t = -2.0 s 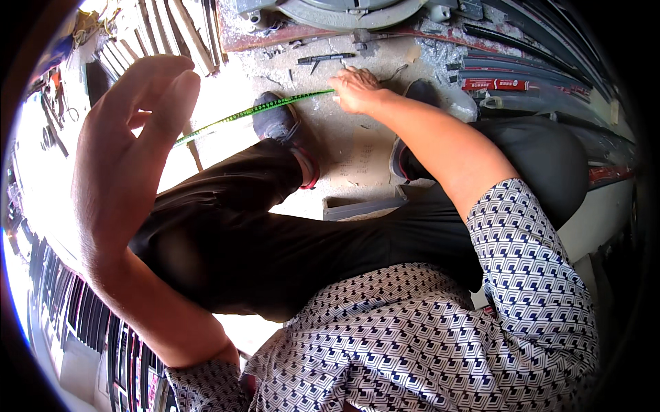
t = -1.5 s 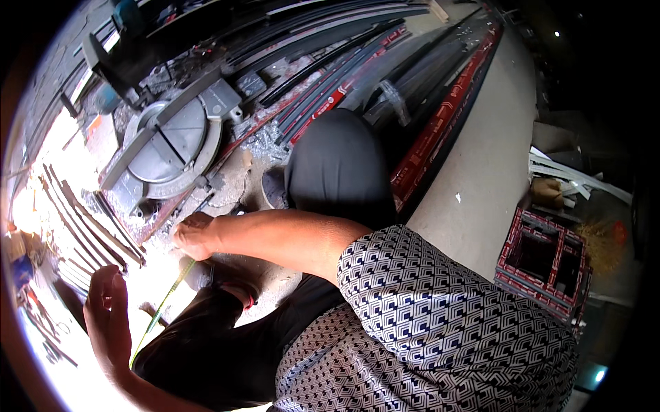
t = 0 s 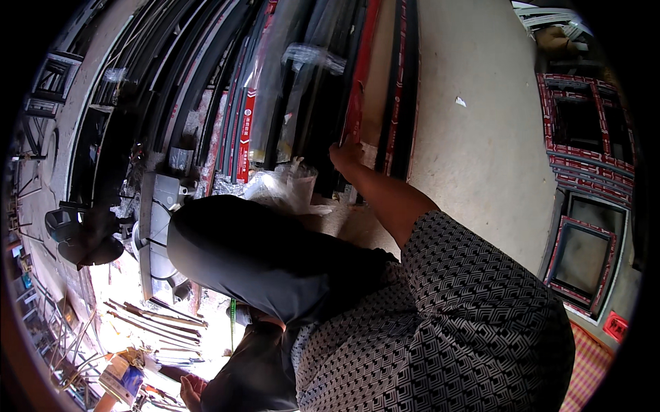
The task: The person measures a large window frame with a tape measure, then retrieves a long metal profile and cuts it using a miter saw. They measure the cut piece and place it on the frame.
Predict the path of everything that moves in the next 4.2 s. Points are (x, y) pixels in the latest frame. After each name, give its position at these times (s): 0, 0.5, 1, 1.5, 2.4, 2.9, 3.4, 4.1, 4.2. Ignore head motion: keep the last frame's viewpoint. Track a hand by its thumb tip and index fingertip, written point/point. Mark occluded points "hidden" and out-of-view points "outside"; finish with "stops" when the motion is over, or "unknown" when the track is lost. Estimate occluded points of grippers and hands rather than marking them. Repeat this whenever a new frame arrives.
long dark metal profile with red label film: (398, 88) (398, 88) (396, 97) (396, 95) (399, 77) (398, 68) (399, 69) stops
left hand: (180, 372)/(189, 372) (174, 372)/(184, 372) (173, 372)/(182, 373) (173, 373)/(182, 373) (176, 376)/(186, 378) (181, 378)/(191, 389) (177, 376)/(187, 379) stops
right hand: (335, 142)/(348, 137) (364, 149)/(361, 154) (383, 154)/(391, 158) (384, 151)/(393, 154) (377, 162)/(389, 142) (381, 167)/(396, 149) (380, 167)/(390, 153) (381, 163)/(396, 149) (383, 160)/(394, 154)

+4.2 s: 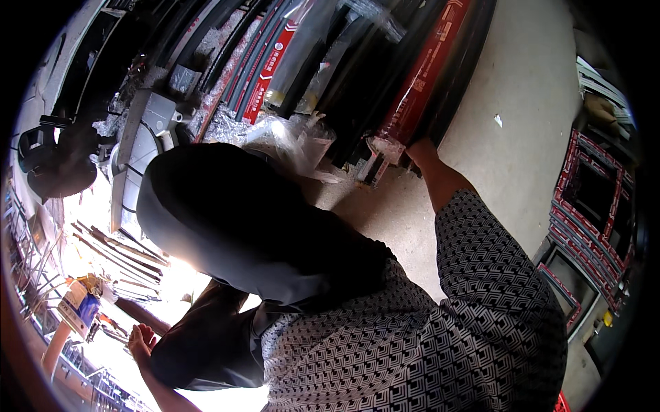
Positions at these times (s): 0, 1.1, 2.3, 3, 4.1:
long dark metal profile with red label film: (458, 67) (454, 64) (438, 75) (435, 71) outside
left hand: (133, 326)/(143, 328) (131, 329)/(140, 329) (129, 322)/(138, 323) (127, 318)/(135, 319) (120, 296)/(126, 294)
right hand: (400, 143)/(414, 140) (402, 139)/(406, 138) (386, 139)/(406, 134) (396, 125)/(399, 126) (435, 23)/(433, 21)

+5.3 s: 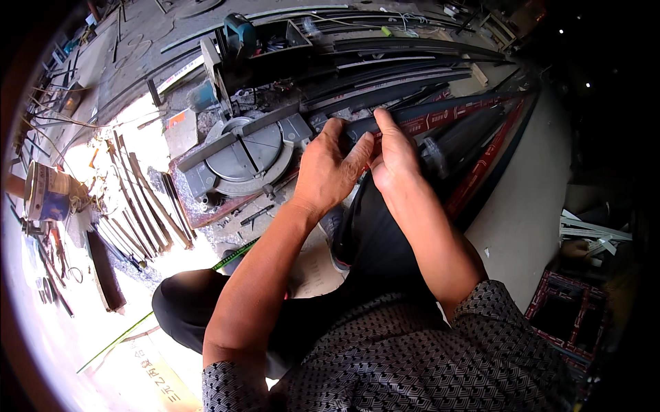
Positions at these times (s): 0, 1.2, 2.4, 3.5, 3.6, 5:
long dark metal profile with red label film: (433, 116) (427, 108) (390, 128) (372, 120) (371, 109) (319, 125)
left hand: (369, 140)/(350, 139) (183, 190)/(192, 190) (166, 247)/(166, 241) (151, 252)/(145, 244) (142, 238)/(135, 232) (204, 190)/(202, 187)
right hand: (382, 109)/(378, 113) (422, 98)/(415, 101) (382, 123)/(379, 128) (375, 103)/(374, 109) (377, 92)/(376, 98) (353, 106)/(350, 109)

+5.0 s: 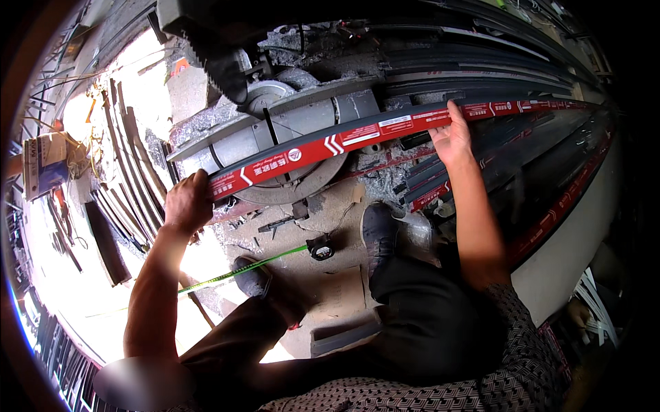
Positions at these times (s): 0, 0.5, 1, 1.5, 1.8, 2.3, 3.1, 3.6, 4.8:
long dark metal profile with red label film: (397, 124) (392, 108) (382, 108) (391, 99) (391, 99) (393, 97) (389, 97) (394, 98) (411, 96)
left hand: (207, 189)/(204, 184) (276, 137)/(269, 132) (283, 140)/(275, 123) (267, 156)/(253, 148) (270, 144)/(260, 141) (271, 144)/(260, 142) stops
right hand: (451, 101)/(443, 100) (418, 118)/(408, 85) (410, 107)/(400, 91) (425, 100)/(416, 82) (425, 98)/(417, 81) (423, 100)/(415, 79) (424, 100)/(414, 80) (428, 99)/(416, 79) (367, 117)/(369, 72)

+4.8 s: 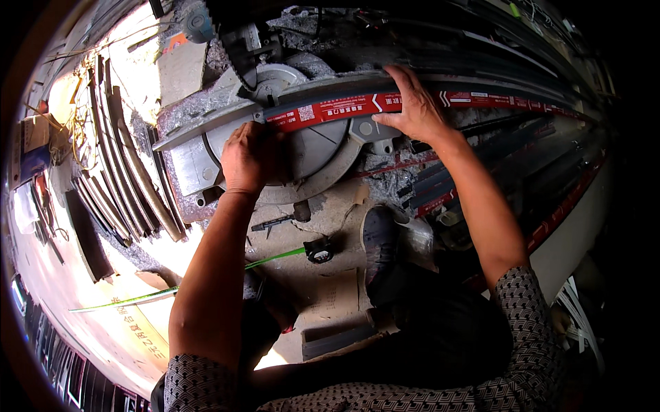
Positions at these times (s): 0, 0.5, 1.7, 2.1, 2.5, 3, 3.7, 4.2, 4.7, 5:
long dark metal profile with red label film: (433, 99) (431, 99) (439, 98) (437, 97) (438, 97) (463, 97) (457, 98) stops
miter saw with teal handle: (253, 77) (253, 77) outside (233, 38) (236, 43) (286, 38) (347, 89) (334, 100) (333, 102) (342, 100)
right hand: (381, 115)/(389, 67) (382, 111)/(391, 67) (374, 114)/(384, 70) (374, 110)/(382, 68) (371, 110)/(380, 66) (375, 113)/(384, 73) (371, 108)/(383, 74) stops

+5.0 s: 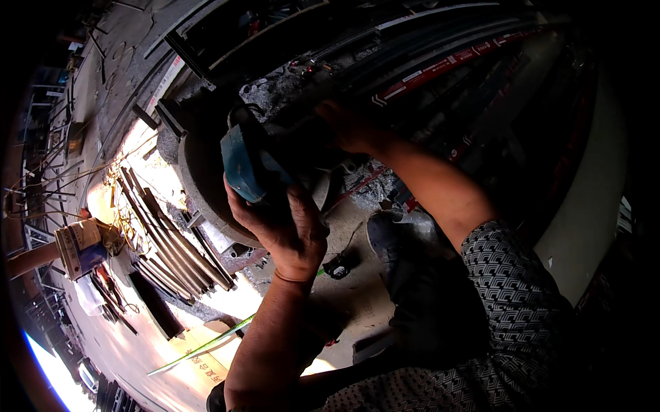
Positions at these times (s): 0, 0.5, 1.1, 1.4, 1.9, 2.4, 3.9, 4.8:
long dark metal profile with red label film: (390, 93) (392, 94) (393, 92) (393, 92) (393, 93) (395, 93) (390, 93) (380, 102)
miter saw with teal handle: (247, 170) (250, 169) (254, 172) (256, 177) (260, 180) (263, 182) (261, 188) (214, 159)
left hand: (297, 190)/(233, 174) (296, 190)/(240, 176) (301, 194)/(241, 179) (308, 199)/(244, 185) (309, 203)/(252, 188) (308, 206)/(256, 192) (316, 201)/(250, 189) (168, 12)/(166, 22)

